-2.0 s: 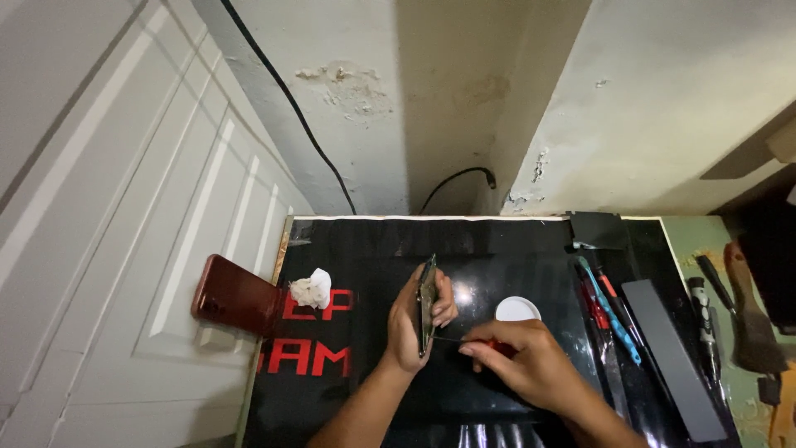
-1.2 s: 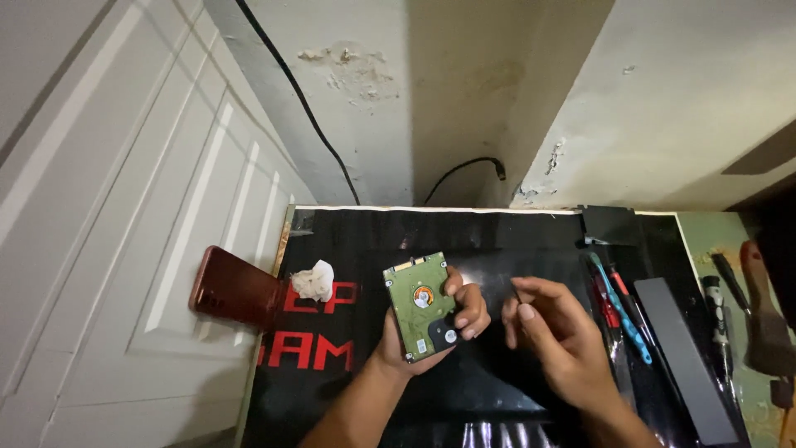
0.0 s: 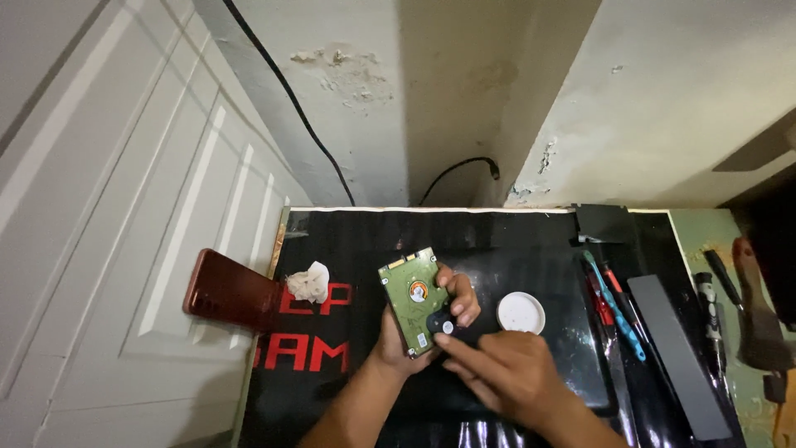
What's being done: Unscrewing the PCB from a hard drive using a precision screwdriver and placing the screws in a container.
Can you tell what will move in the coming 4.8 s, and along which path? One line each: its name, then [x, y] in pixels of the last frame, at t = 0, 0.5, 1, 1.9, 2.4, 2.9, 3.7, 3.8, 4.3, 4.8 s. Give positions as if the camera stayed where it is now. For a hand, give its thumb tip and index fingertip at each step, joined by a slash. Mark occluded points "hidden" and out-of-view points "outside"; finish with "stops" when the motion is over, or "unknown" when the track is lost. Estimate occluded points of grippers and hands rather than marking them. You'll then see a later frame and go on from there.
hard drive with green circuit board: [417, 302] [428, 307] [430, 309] [431, 309] [429, 306] [401, 299] [408, 302] stops
red-handled precision screwdriver: [533, 331] [528, 335] [530, 337] [529, 339] [532, 336] [510, 376] [513, 384] [513, 384] [516, 388] [516, 390]
left hand: [419, 287]/[441, 292] [435, 287]/[451, 298] [441, 295]/[453, 299] [421, 297]/[456, 303] [426, 296]/[456, 296] [407, 272]/[425, 284] [419, 275]/[431, 289] [423, 274]/[431, 289] [411, 279]/[432, 290] [420, 276]/[432, 289]
right hand: [451, 358]/[442, 336] [458, 355]/[443, 345] [456, 357]/[446, 350] [459, 361]/[445, 348] [459, 357]/[446, 347] [499, 340]/[463, 329] [491, 357]/[474, 328] [491, 355]/[474, 326] [493, 356]/[481, 328] [496, 353]/[485, 326]

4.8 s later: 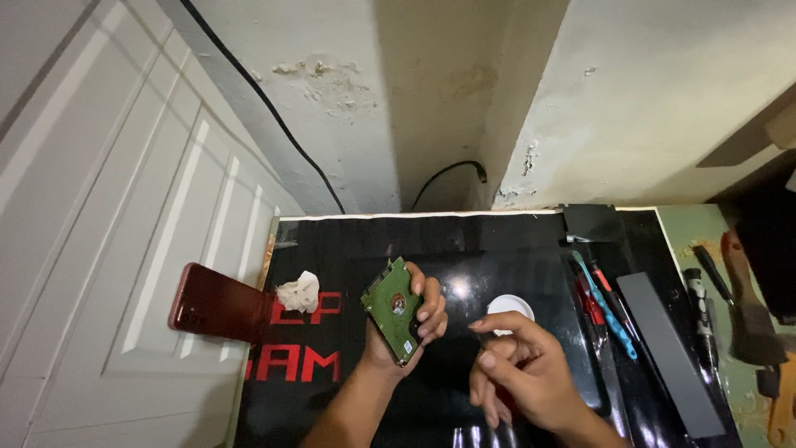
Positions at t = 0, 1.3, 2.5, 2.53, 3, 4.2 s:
hard drive with green circuit board: [394, 311] [437, 427] hidden hidden hidden [422, 429]
red-handled precision screwdriver: [502, 395] [494, 382] [489, 419] [489, 419] [490, 412] [476, 390]
left hand: [404, 283]/[417, 296] [482, 391]/[508, 414] [482, 438]/[498, 430] [483, 437]/[497, 430] [490, 436]/[477, 422] [474, 408]/[469, 419]
right hand: [482, 358]/[471, 331] [530, 338]/[520, 341] [546, 374]/[533, 370] [547, 373]/[534, 370] [545, 362]/[530, 360] [538, 327]/[530, 317]

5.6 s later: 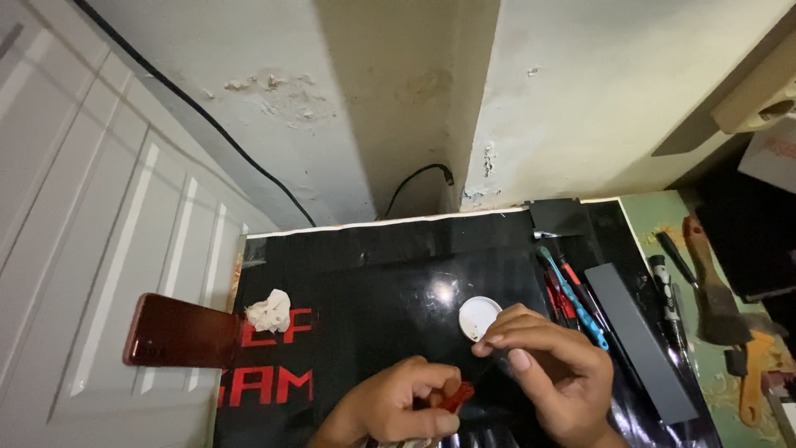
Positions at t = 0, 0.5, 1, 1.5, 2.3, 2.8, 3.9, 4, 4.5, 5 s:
hard drive with green circuit board: [408, 443] [410, 439] [410, 438] [412, 437] [410, 430] [413, 371] [390, 354] [390, 353] [360, 336] [367, 343]
red-handled precision screwdriver: [454, 397] [450, 387] [450, 386] [451, 384] [449, 352] [507, 314] [454, 372] [457, 383] [472, 350] [458, 364]
left hand: [460, 424]/[446, 416] [458, 410]/[433, 402] [460, 407]/[437, 402] [461, 403]/[436, 396] [455, 370]/[453, 387] [432, 308]/[473, 332] [405, 288]/[413, 349] [401, 287]/[409, 350] [349, 273]/[371, 321] [358, 278]/[385, 324]
right hand: [508, 352]/[491, 341] [506, 348]/[493, 342] [509, 348]/[494, 342] [511, 348]/[495, 345] [569, 288]/[562, 322] [518, 279]/[500, 283] [428, 369]/[414, 349] [422, 379]/[407, 359] [454, 351]/[446, 332] [432, 366]/[422, 349]

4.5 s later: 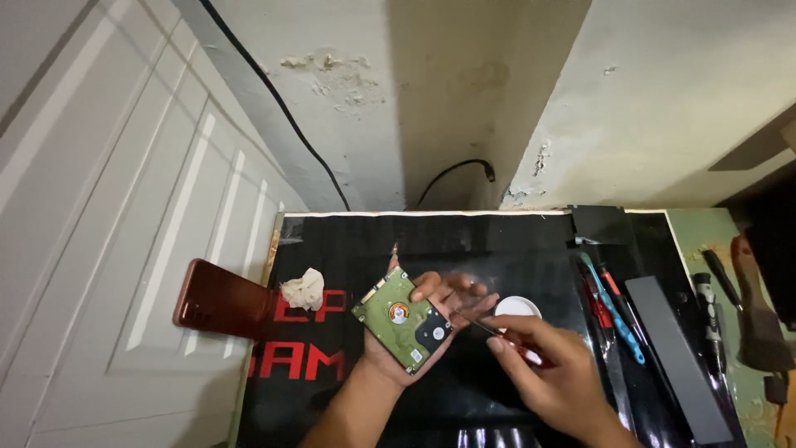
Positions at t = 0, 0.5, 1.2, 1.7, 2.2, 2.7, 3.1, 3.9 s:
hard drive with green circuit board: [402, 320] [409, 327] [410, 328] [411, 330] [422, 331] stops
red-handled precision screwdriver: [512, 345] [500, 357] [497, 357] [493, 353] [493, 352] [490, 352] stops
left hand: [395, 257]/[415, 306] [404, 263]/[429, 310] [407, 263]/[431, 310] [409, 266]/[436, 314] [422, 277]/[484, 294] [421, 281]/[463, 318] [423, 285]/[464, 315] [428, 282]/[484, 295]
right hand: [494, 344]/[487, 324] [473, 356]/[464, 339] [472, 356]/[463, 340] [471, 354]/[460, 340] [470, 354]/[453, 343] [468, 356]/[447, 342] [471, 357]/[453, 345] [472, 352]/[454, 343]

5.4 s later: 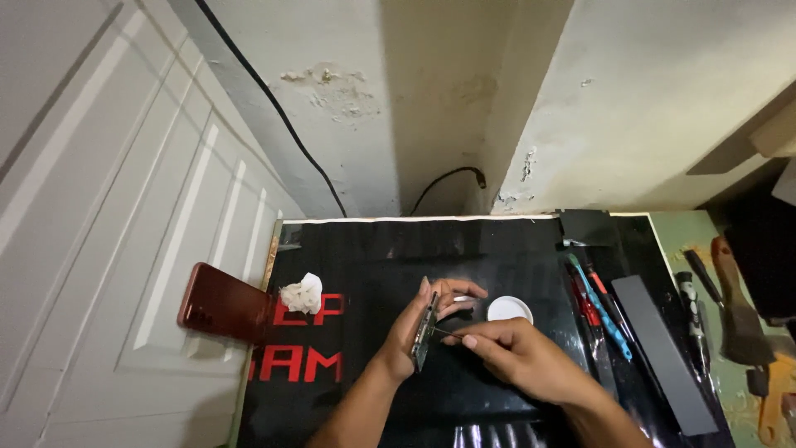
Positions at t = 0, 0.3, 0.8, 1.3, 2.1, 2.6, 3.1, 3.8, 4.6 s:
red-handled precision screwdriver: [480, 341] [466, 345] [481, 337] [488, 349] [487, 348] [486, 348] [474, 345] [500, 310] [490, 313]
left hand: [423, 280]/[466, 311] [429, 284]/[482, 303] [420, 282]/[478, 296] [418, 285]/[459, 316] [422, 290]/[478, 302] [422, 288]/[480, 301] [422, 284]/[480, 299] [415, 273]/[458, 305] [412, 272]/[440, 308]
right hand: [466, 341]/[443, 347] [468, 364]/[451, 341] [476, 337]/[453, 334] [464, 347]/[447, 351] [467, 350]/[449, 349] [469, 349]/[451, 348] [474, 360]/[459, 340] [490, 309]/[491, 302] [479, 320]/[507, 296]

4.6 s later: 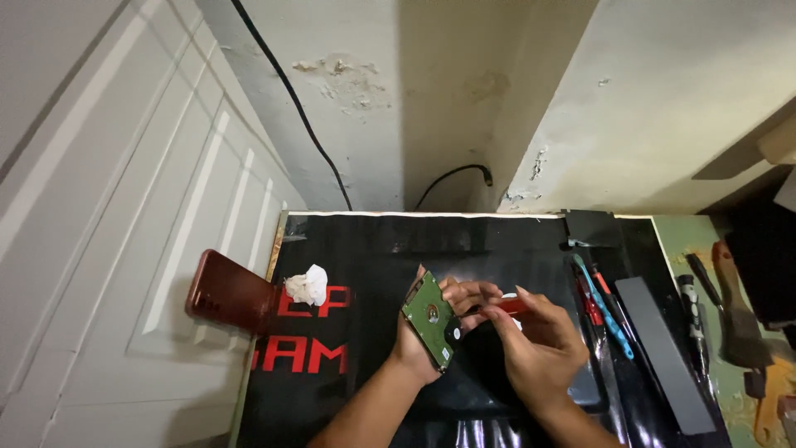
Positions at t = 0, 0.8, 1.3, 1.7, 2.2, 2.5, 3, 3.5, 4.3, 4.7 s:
right hand: [488, 315]/[517, 291] [492, 321]/[518, 293] [494, 316]/[511, 300] [499, 317]/[515, 286] [500, 313]/[522, 286] [503, 313]/[515, 285] [499, 315]/[514, 288] [498, 316]/[516, 292] [505, 313]/[521, 289] [497, 317]/[520, 294]

